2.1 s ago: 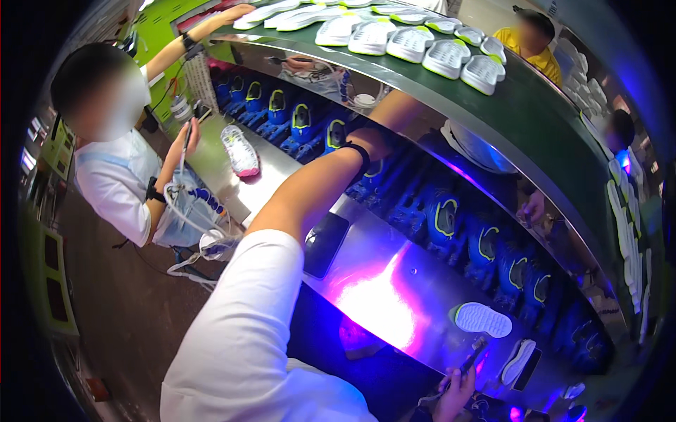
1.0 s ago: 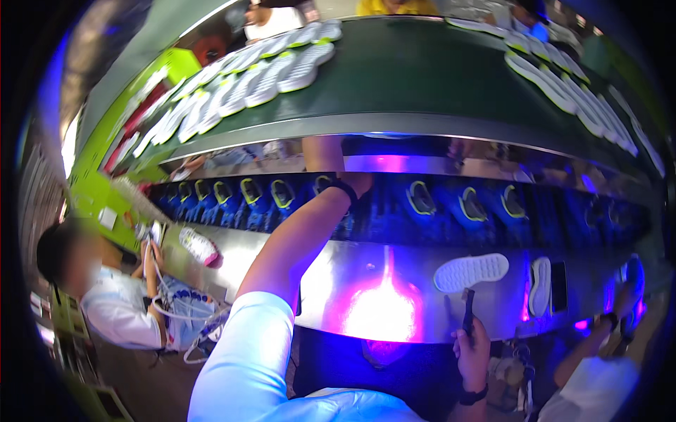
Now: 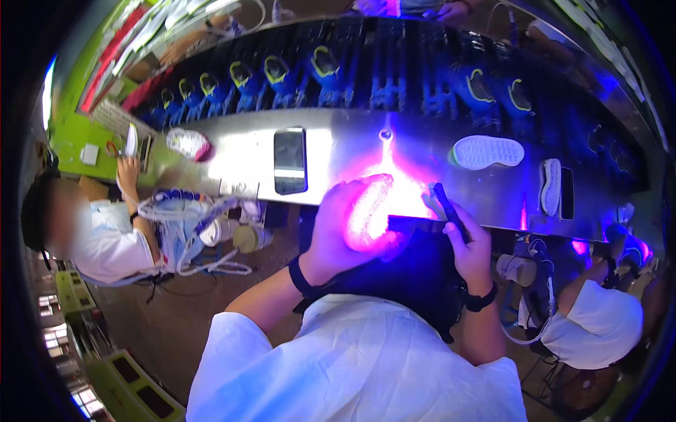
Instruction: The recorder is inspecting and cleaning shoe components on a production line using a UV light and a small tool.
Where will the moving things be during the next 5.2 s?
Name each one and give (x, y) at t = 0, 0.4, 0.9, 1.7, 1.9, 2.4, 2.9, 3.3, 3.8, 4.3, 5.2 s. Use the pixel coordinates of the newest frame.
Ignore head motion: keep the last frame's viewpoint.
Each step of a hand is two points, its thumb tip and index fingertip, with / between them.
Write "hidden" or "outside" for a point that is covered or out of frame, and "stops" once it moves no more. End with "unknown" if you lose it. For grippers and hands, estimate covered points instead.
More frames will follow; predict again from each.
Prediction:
black brush tool with hose: (450, 211) (429, 208) (431, 250) (442, 259) (447, 262) (467, 269) (490, 227) (471, 214) (470, 214) (461, 232) (472, 258)
blue shoe with yellow-green collar: (369, 213) (376, 230) (379, 233) (387, 234) (395, 231) (421, 224) (429, 186) (412, 184) (409, 220) (417, 222) (406, 213)
left hand: (394, 238)/(376, 186) (379, 269)/(384, 238) (379, 269)/(389, 242) (391, 271)/(400, 230) (404, 266)/(411, 224) (436, 247)/(433, 198) (443, 214)/(435, 159) (393, 214)/(400, 156) (400, 270)/(409, 199) (418, 241)/(418, 211) (404, 215)/(408, 196)
right hand: (448, 226)/(452, 204) (430, 222)/(431, 203) (429, 261)/(428, 241) (439, 274)/(438, 252) (444, 279)/(443, 257) (458, 289)/(463, 264) (485, 245)/(490, 220) (466, 228)/(468, 206) (466, 235)/(468, 204) (460, 246)/(463, 224) (469, 275)/(466, 253)

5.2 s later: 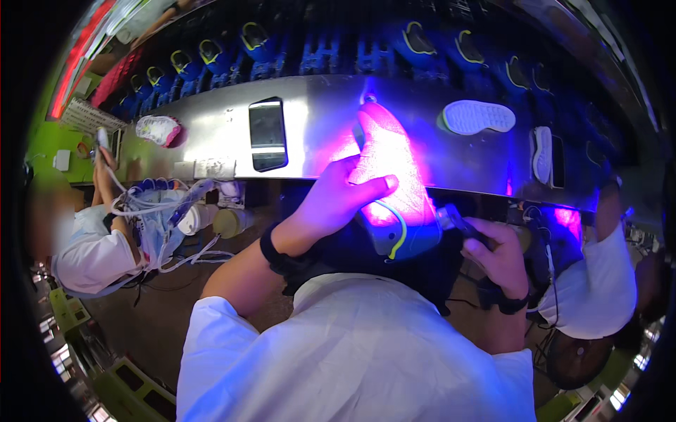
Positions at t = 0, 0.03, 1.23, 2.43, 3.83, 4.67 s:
black brush tool with hose: (465, 226) (463, 222) (472, 192) (432, 196) (492, 165) (477, 173)
blue shoe with yellow-green collar: (393, 181) (392, 182) (385, 188) (353, 109) (266, 41) (266, 41)
blue shoe with yellow-green collar: (417, 41) (417, 41) (417, 41) (417, 41) (341, 52) (316, 31)
blue shoe with yellow-green collar: (468, 50) (468, 50) (468, 50) (468, 50) (468, 50) (398, 100)
left hand: (392, 183)/(394, 163) (392, 182)/(395, 162) (343, 172)/(382, 194) (347, 91)/(348, 73) outside (404, 120)/(390, 88)
right hand: (463, 244)/(458, 220) (463, 240)/(458, 218) (470, 212)/(467, 178) (431, 216)/(433, 187) (484, 185)/(487, 168) (471, 188)/(476, 166)

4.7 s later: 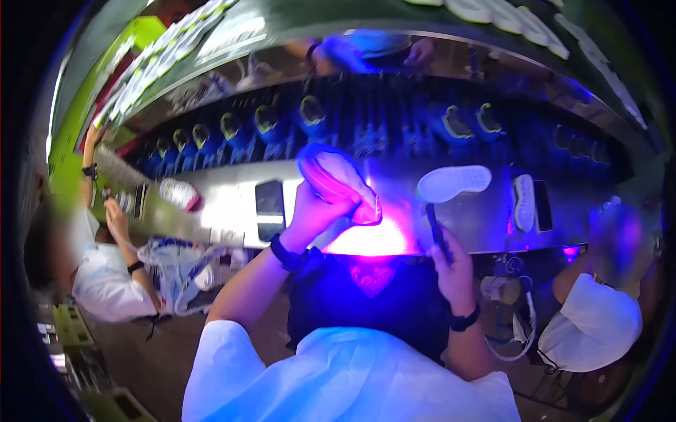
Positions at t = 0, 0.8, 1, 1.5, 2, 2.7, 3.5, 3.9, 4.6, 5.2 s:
black brush tool with hose: (438, 233) (392, 248) (396, 272) (398, 269) (414, 290) (443, 284) (428, 233) (423, 238) (425, 274) (438, 292)
blue shoe with yellow-green collar: (338, 185) (343, 265) (344, 265) (345, 267) (352, 266) (383, 248) (362, 228) (365, 255) (373, 252) (361, 255)
left hand: (355, 198)/(345, 171) (348, 302)/(351, 278) (347, 303)/(353, 279) (349, 302)/(355, 278) (365, 301)/(367, 263) (405, 268)/(391, 221) (352, 257)/(353, 204) (360, 298)/(359, 232) (373, 266)/(378, 235) (367, 261)/(371, 237)
right hand: (433, 248)/(438, 227) (393, 260)/(394, 242) (395, 283)/(395, 263) (401, 282)/(400, 262) (411, 305)/(408, 284) (435, 301)/(441, 277) (425, 250)/(428, 227) (418, 259)/(418, 229) (422, 286)/(420, 265) (439, 308)/(434, 285)

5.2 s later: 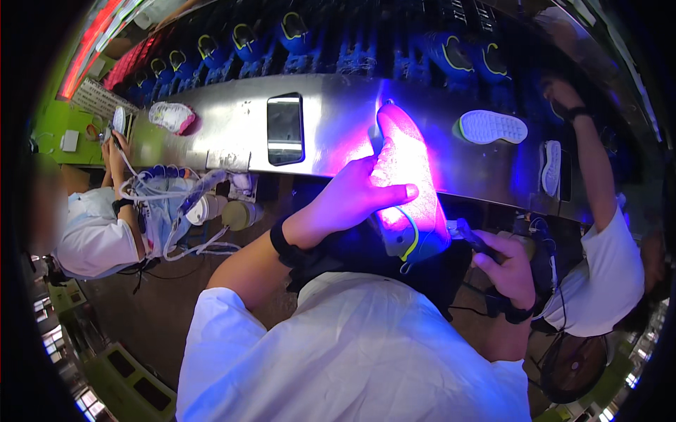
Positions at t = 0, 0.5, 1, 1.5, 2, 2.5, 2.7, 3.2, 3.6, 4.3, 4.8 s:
black brush tool with hose: (473, 239) (480, 242) (497, 205) (484, 204) (470, 194) (476, 193) (499, 174) (470, 187) (500, 184) (508, 176) (503, 172)
blue shoe with yellow-green collar: (408, 185) (403, 188) (410, 185) (426, 191) (418, 191) (418, 205) (405, 187) (409, 168) (360, 65) (323, 53) (323, 53)
blue shoe with yellow-green collar: (455, 57) (455, 57) (455, 57) (455, 57) (455, 57) (455, 57) (455, 57) (455, 57) (455, 57) (427, 58) (362, 51)
left hand: (416, 193)/(414, 166) (414, 187)/(413, 159) (400, 164)/(410, 179) (367, 166)/(391, 172) (371, 176)/(401, 202) (397, 175)/(420, 176) (415, 204)/(427, 161) (409, 191)/(411, 133) (357, 39)/(330, 35) (422, 35)/(418, 36) (382, 18)/(374, 10)
right hand: (473, 257)/(468, 231) (477, 262)/(475, 235) (497, 229)/(499, 199) (480, 224)/(482, 190) (463, 216)/(466, 183) (469, 208)/(475, 185) (493, 191)/(500, 166) (466, 206)/(474, 178) (488, 203)/(494, 183) (499, 195)/(503, 177) (499, 193)/(502, 176)

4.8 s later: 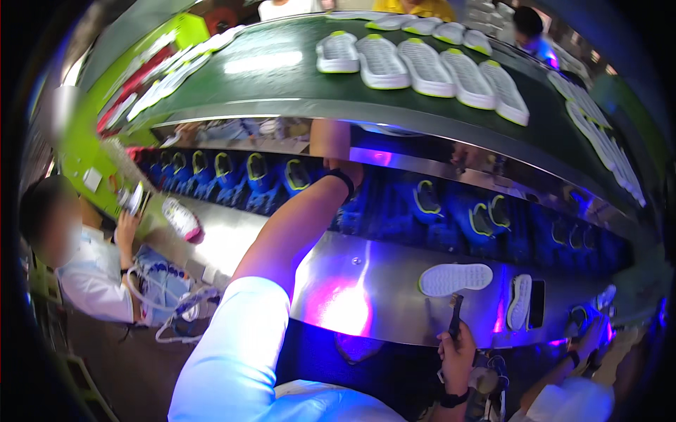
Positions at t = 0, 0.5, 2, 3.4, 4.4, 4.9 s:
black brush tool with hose: (455, 319) (464, 335) (399, 359) (431, 385) (439, 329) (430, 349)
blue shoe with yellow-green collar: (349, 203) hidden (324, 206) stops
blue shoe with yellow-green collar: (426, 200) (427, 213) (348, 341) (391, 357) (365, 330) (365, 354)
left hand: (375, 167)/(371, 158) (419, 192)/(418, 192) (349, 370)/(363, 354) (403, 359)/(411, 326) (362, 356)/(377, 304) (364, 379)/(379, 325)
right hand: (447, 337)/(455, 322) (452, 347)/(462, 330) (397, 369)/(402, 350) (418, 397)/(430, 378) (430, 344)/(439, 321) (425, 364)/(430, 341)

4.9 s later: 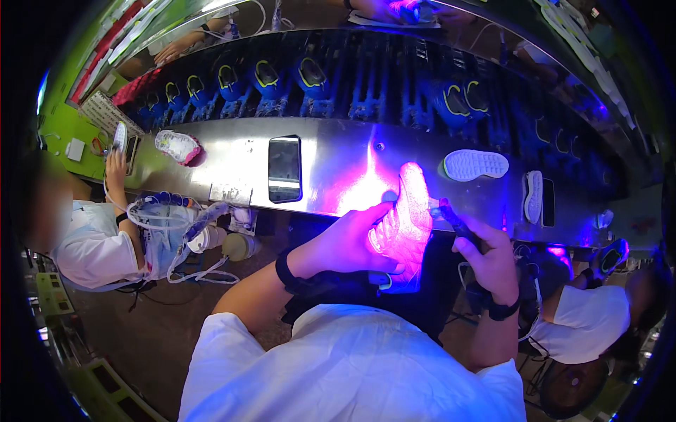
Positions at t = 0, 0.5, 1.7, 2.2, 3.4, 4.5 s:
black brush tool with hose: (457, 225) (455, 254) (468, 262) (482, 235) (455, 215) (491, 220)
blue shoe with yellow-green collar: (404, 224) (408, 233) (397, 223) (413, 234) (413, 202) (334, 88)
blue shoe with yellow-green collar: (454, 103) (454, 103) (454, 103) (454, 103) (454, 103) (432, 109)
left hand: (396, 269)/(398, 205) (418, 247)/(414, 219) (396, 213)/(400, 199) (379, 207)/(404, 221) (403, 222)/(415, 177) (428, 81)/(419, 81)
right hand: (455, 243)/(455, 216) (449, 266)/(450, 243) (467, 279)/(468, 255) (481, 254)/(482, 225) (449, 233)/(459, 210) (483, 236)/(487, 220)

